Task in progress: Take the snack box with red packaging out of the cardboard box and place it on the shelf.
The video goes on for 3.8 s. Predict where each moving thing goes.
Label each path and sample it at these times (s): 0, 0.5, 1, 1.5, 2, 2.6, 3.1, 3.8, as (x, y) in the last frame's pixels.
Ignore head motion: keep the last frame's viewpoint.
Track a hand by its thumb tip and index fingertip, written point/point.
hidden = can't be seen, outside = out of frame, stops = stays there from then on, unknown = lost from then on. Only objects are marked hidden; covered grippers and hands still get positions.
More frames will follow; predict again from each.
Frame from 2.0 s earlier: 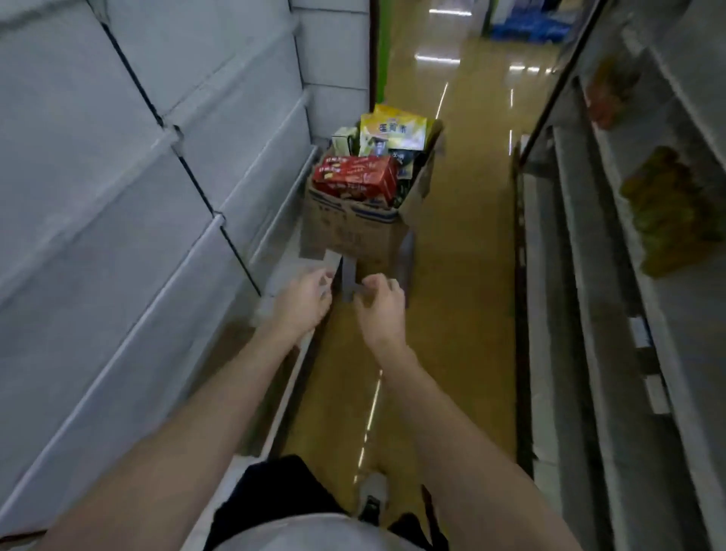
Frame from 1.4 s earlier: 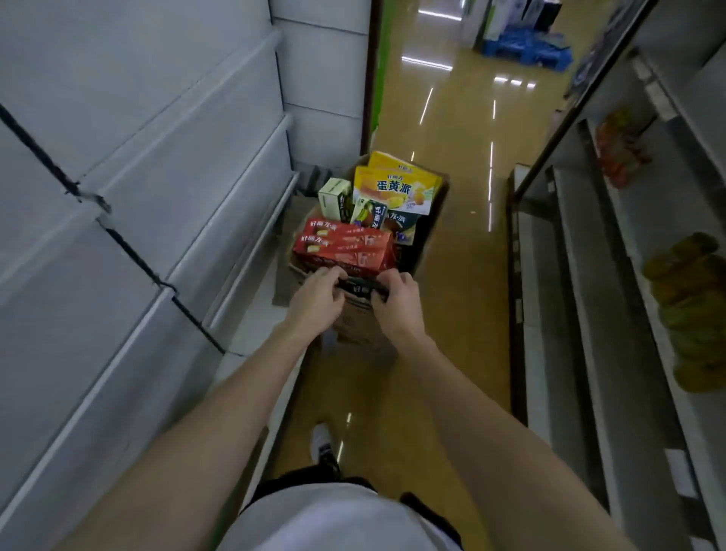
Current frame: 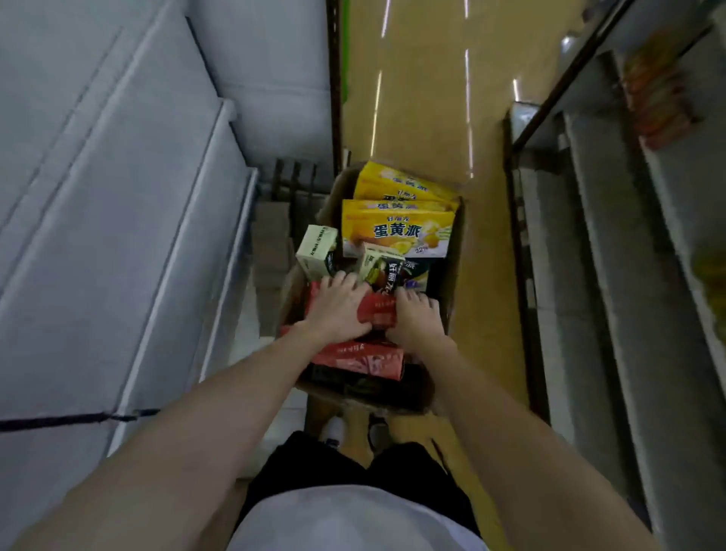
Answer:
red Choco Pie box: (354, 307) (488, 330) outside hidden hidden hidden hidden hidden
left hand: (372, 324)/(367, 287) (494, 349)/(513, 305) outside unknown
right hand: (387, 330)/(396, 292) (516, 366)/(543, 325) outside unknown

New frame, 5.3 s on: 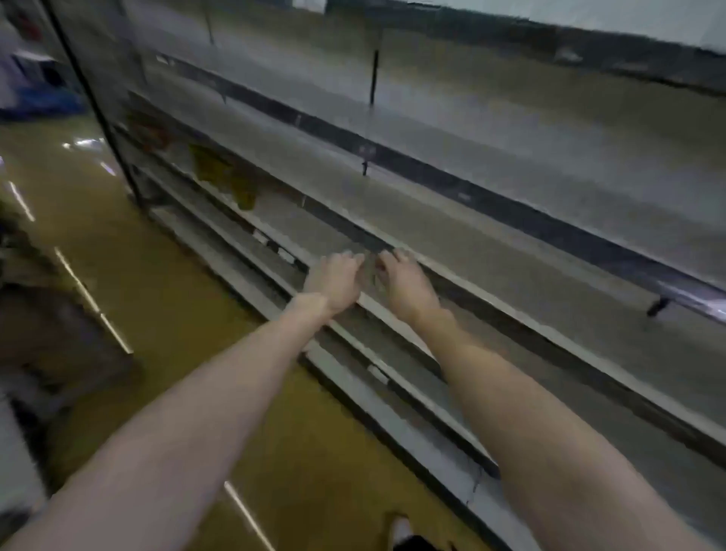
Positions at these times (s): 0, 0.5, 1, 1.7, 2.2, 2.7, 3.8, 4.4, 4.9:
red Choco Pie box: hidden outside outside outside outside outside (78, 224) (216, 292) (352, 351)
left hand: (356, 274)/(358, 271) (162, 270)/(160, 264) (17, 274)/(14, 274) outside outside outside (56, 220)/(78, 208) (210, 282)/(240, 260) (354, 335)/(383, 314)
right hand: (380, 274)/(380, 264) (192, 258)/(190, 252) (61, 257)/(60, 254) outside outside outside (58, 225)/(93, 208) (211, 296)/(243, 282) (361, 370)/(408, 346)

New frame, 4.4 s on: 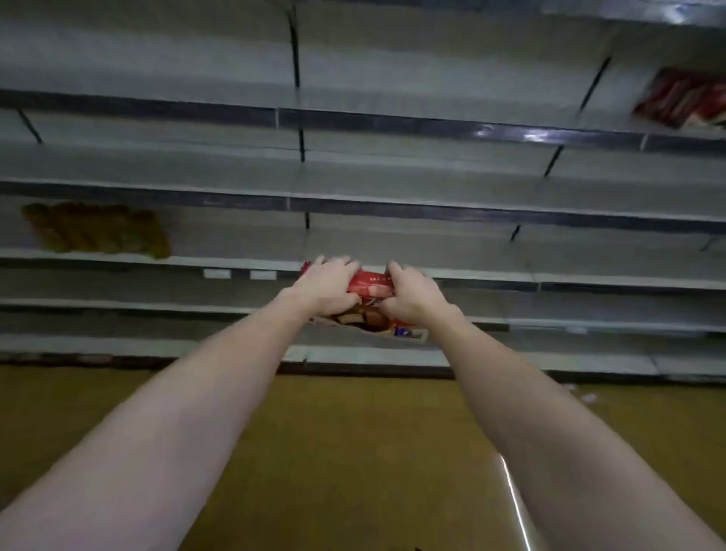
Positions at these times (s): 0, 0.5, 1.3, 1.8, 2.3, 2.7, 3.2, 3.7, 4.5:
red Choco Pie box: (365, 302) (531, 255) (720, 124) outside outside outside outside outside hidden
left hand: (360, 295)/(360, 266) (530, 243)/(523, 225) (722, 116)/outside outside outside outside outside (667, 103)/(664, 94) (393, 275)/(390, 279)
right hand: (378, 302)/(386, 277) (551, 259)/(555, 231) outside outside outside outside outside (686, 111)/(685, 96) (406, 255)/(395, 251)

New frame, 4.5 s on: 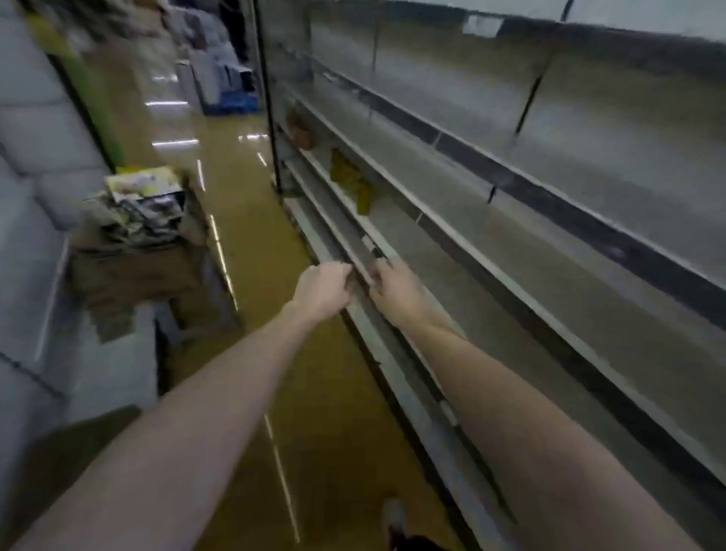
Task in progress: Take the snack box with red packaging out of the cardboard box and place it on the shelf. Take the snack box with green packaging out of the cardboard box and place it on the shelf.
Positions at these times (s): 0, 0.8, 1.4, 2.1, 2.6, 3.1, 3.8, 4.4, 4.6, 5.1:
dark green matcha pie box: hidden (165, 233) (165, 233) (166, 242) (159, 235) (160, 193) (287, 157) (441, 188) (506, 187) (698, 216)
dark green matcha pie box: hidden (167, 221) (167, 221) (168, 230) (161, 231) (165, 180) (305, 141) (472, 174) (547, 176) outside
left hand: (347, 283)/(346, 286) (164, 222)/(163, 222) (138, 207)/(138, 205) (153, 245)/(152, 243) (146, 236)/(145, 233) (143, 187)/(150, 183) (279, 143)/(286, 132) (431, 163)/(441, 153) (498, 158)/(510, 144) (687, 177)/(719, 165)
right hand: (372, 280)/(373, 272) (197, 221)/(196, 218) (165, 208)/(164, 204) (170, 238)/(170, 234) (167, 230)/(163, 229) (180, 185)/(173, 176) (311, 146)/(312, 130) (479, 175)/(481, 150) (556, 178)/(564, 146) outside

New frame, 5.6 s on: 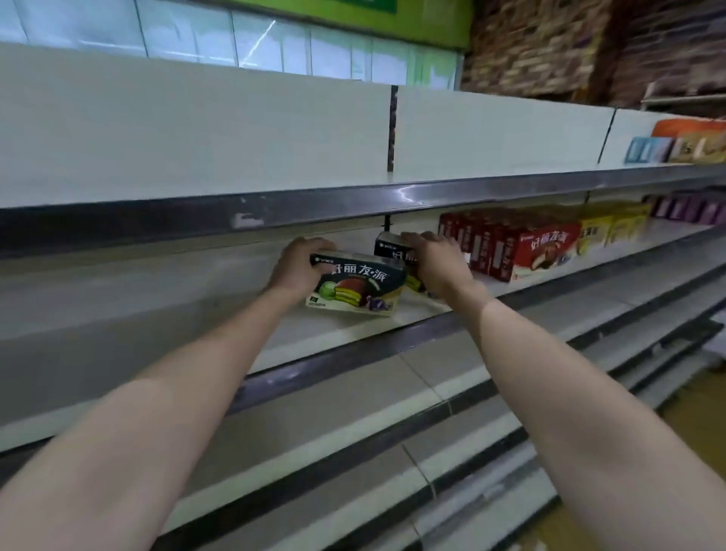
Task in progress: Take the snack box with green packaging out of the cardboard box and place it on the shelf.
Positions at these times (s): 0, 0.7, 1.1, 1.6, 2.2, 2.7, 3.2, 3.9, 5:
dark green matcha pie box: (355, 284) (428, 255) (427, 254) (422, 250) (424, 249) (424, 248) (431, 247) stops
dark green matcha pie box: (406, 261) (414, 231) (421, 229) (416, 227) (419, 227) (418, 225) hidden hidden hidden
left hand: (330, 268)/(335, 251) (408, 245)/(391, 237) (415, 259)/(392, 243) (411, 257)/(393, 248) (407, 253)/(392, 248) (407, 252)/(392, 250) (379, 270)/(378, 272) outside unknown
right hand: (421, 257)/(404, 232) (428, 228)/(426, 233) (435, 223)/(441, 227) (437, 240)/(438, 228) (438, 242)/(445, 232) (440, 243)/(447, 237) (420, 255)/(427, 253) outside unknown

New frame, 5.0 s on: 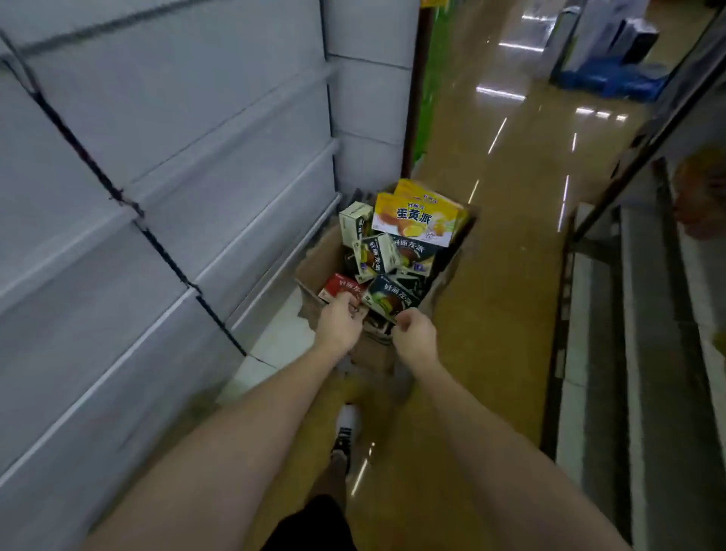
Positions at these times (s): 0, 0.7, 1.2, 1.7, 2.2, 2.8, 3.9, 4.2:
dark green matcha pie box: (389, 299) (385, 289) (377, 300) (374, 289) (414, 243) (687, 525) hidden hidden
dark green matcha pie box: (408, 286) (406, 266) (403, 275) (397, 276) (424, 262) outside hidden hidden
left hand: (355, 311)/(356, 308) (375, 302)/(372, 287) (372, 304)/(371, 298) (365, 295)/(369, 291) (399, 250)/(406, 236) (660, 481)/(697, 456) unknown
right hand: (399, 327)/(398, 320) (395, 286)/(398, 270) (391, 296)/(391, 279) (387, 296)/(389, 280) (412, 266)/(430, 244) outside unknown

